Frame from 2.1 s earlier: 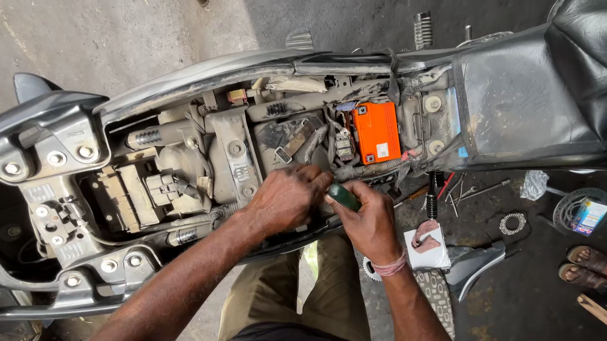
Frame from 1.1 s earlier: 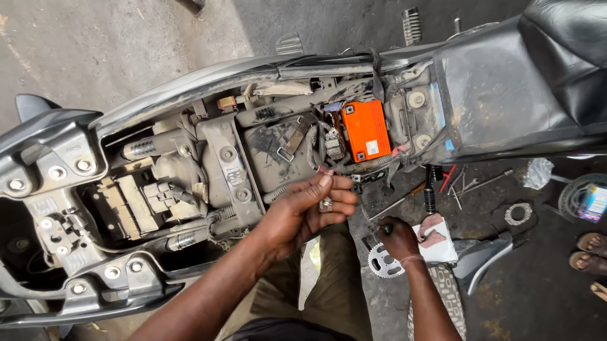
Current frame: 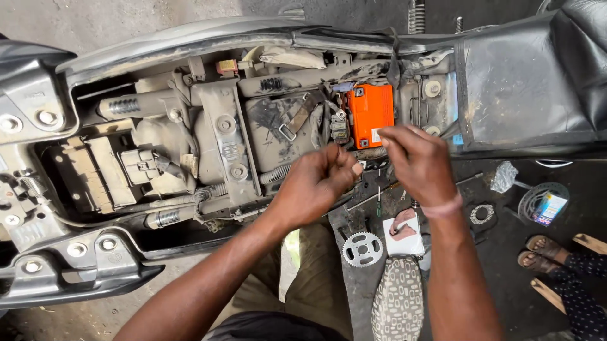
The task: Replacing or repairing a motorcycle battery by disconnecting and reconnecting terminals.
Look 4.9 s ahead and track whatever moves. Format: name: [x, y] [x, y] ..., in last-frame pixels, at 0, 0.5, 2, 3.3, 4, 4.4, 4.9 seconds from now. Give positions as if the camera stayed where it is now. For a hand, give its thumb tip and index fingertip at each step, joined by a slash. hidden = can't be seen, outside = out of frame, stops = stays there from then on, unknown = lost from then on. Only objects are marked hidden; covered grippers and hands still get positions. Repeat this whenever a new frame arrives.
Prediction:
orange motorcycle battery: [372, 116] [372, 116] [381, 120] [393, 132] [369, 120] [326, 101] [326, 101]
black rubber battery strap: [394, 62] [394, 62] [394, 62] [394, 62] [394, 62] [358, 67] [356, 89]
battery cable with red terminal cover: [345, 160] [354, 160] [329, 160] stops
left hand: [357, 170]/[348, 173] [363, 179]/[356, 152] [366, 104]/[375, 100] [387, 110]/[394, 101] [282, 145]/[296, 170] [261, 162]/[272, 193] [262, 187]/[270, 214]
right hand: [385, 138]/[382, 131] [378, 151]/[381, 146] [373, 141]/[382, 139] [382, 157]/[409, 141] [361, 137]/[397, 108] [322, 103]/[372, 93] [345, 99]/[385, 94]

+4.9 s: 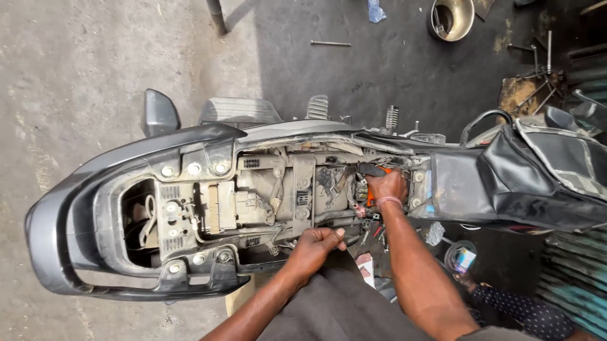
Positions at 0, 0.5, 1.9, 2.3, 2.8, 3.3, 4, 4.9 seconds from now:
orange motorcycle battery: [377, 182] [377, 182] [380, 179] [383, 176] [385, 178] [396, 184] [376, 187] [366, 209]
black rubber battery strap: [370, 170] [371, 178] [378, 187] [380, 184] [381, 183] hidden hidden hidden
left hand: [342, 232]/[342, 250] [352, 220]/[349, 232] [372, 184]/[372, 187] [373, 183]/[374, 186] [374, 184]/[378, 185] [379, 186]/[386, 178] [336, 187]/[342, 184] [349, 250]/[348, 247]
right hand: [367, 177]/[391, 176] [364, 180]/[387, 181] [367, 186]/[392, 177] [370, 187]/[392, 183] [367, 188]/[399, 185] [380, 194]/[410, 184] [361, 198]/[392, 180] [362, 259]/[359, 251]

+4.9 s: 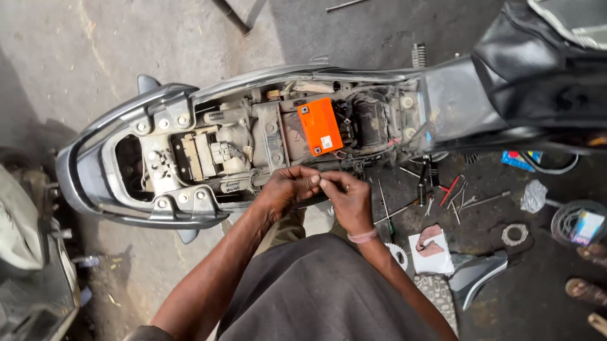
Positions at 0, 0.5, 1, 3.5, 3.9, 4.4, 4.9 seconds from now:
small terminal bolts and nuts: hidden hidden hidden hidden [254, 167] [233, 170] [236, 167]
left hand: [314, 178]/[317, 177] [275, 174]/[280, 175] [265, 175]/[272, 176] [287, 150]/[298, 160] [254, 145]/[269, 153] [231, 149]/[248, 153] [233, 146]/[249, 151]
right hand: [321, 183]/[320, 176] [328, 156]/[338, 158] [328, 155]/[333, 156] [323, 165]/[318, 159] [314, 90]/[310, 86] [318, 101]/[313, 100] [317, 97]/[307, 98]

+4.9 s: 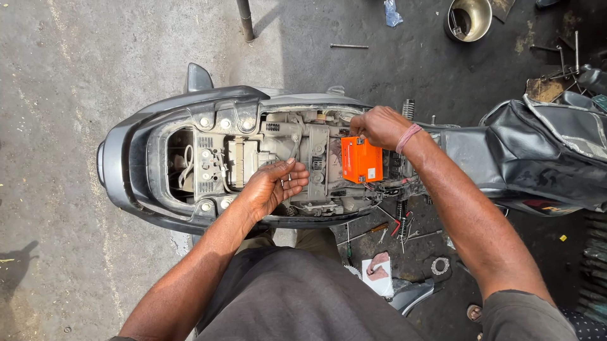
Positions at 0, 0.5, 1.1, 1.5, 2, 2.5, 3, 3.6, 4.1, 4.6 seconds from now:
orange motorcycle battery: [361, 159] [361, 159] [411, 163] [425, 172] [404, 162] [401, 158] [399, 160] [393, 159] [394, 172] [384, 156]
black rubber battery strap: hidden hidden hidden hidden [410, 131] [426, 112] [388, 146] [410, 124] [405, 124] [400, 124]
left hand: [289, 160]/[301, 167] [288, 158]/[301, 165] [346, 155]/[343, 162] [394, 146]/[387, 132] [430, 127]/[423, 125] [443, 125]/[435, 123] [399, 146]/[395, 141] [429, 128]/[427, 125] [430, 147]/[431, 144] [419, 121]/[419, 118]
right hand: [368, 133]/[357, 132] [372, 147]/[394, 123] [398, 168]/[436, 159] [411, 177]/[443, 174] [390, 169]/[418, 168] [388, 164]/[415, 162] [385, 161]/[409, 164] [381, 169]/[404, 163] [379, 102]/[403, 86] [383, 173]/[396, 158]

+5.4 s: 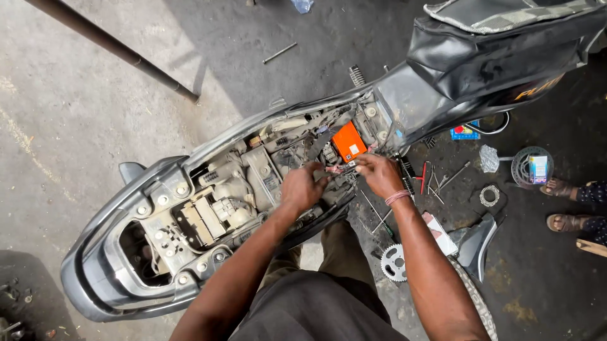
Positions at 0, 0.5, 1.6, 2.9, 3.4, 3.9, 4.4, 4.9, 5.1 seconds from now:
left hand: [327, 180]/[320, 172] [338, 174]/[335, 166] [332, 169]/[327, 162] [331, 171]/[333, 164] [342, 171]/[337, 168] [322, 176]/[346, 179] [338, 172]/[333, 167] stops
right hand: [360, 168]/[359, 158] [351, 163]/[354, 162] [358, 170]/[347, 164] [352, 158]/[349, 155] [354, 158]/[351, 157] [343, 204]/[335, 196] [361, 161]/[356, 158] [349, 159]/[346, 151] [349, 158]/[347, 154]

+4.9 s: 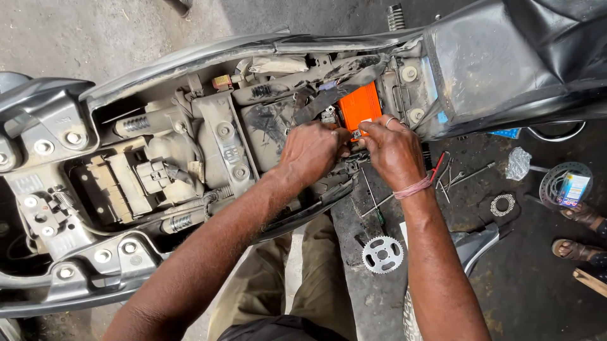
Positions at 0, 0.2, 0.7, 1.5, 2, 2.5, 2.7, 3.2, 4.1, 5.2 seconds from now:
green-handled screwdriver: [373, 197] [373, 197] [373, 197] [373, 197] [373, 197] [373, 197] [369, 203] [379, 201] [467, 181] [410, 115]
battery cable with red terminal cover: [347, 140] [349, 140] [345, 137] [348, 140] hidden hidden hidden hidden [337, 133] [336, 137]
left hand: [343, 150]/[346, 140] [343, 148]/[342, 144] [335, 149]/[340, 139] [340, 150]/[345, 141] [351, 157]/[355, 131] [320, 112]/[322, 106] [275, 103]/[275, 100] [225, 112]/[217, 116] [341, 137]/[323, 133] [329, 144]/[327, 137]
right hand: [363, 139]/[362, 127] [363, 138]/[362, 130] [365, 138]/[363, 129] [360, 137]/[360, 133] [401, 139]/[407, 124] [387, 244]/[394, 244] [373, 238]/[380, 230] [441, 209]/[447, 198] [496, 196]/[565, 189] [419, 126]/[454, 102]

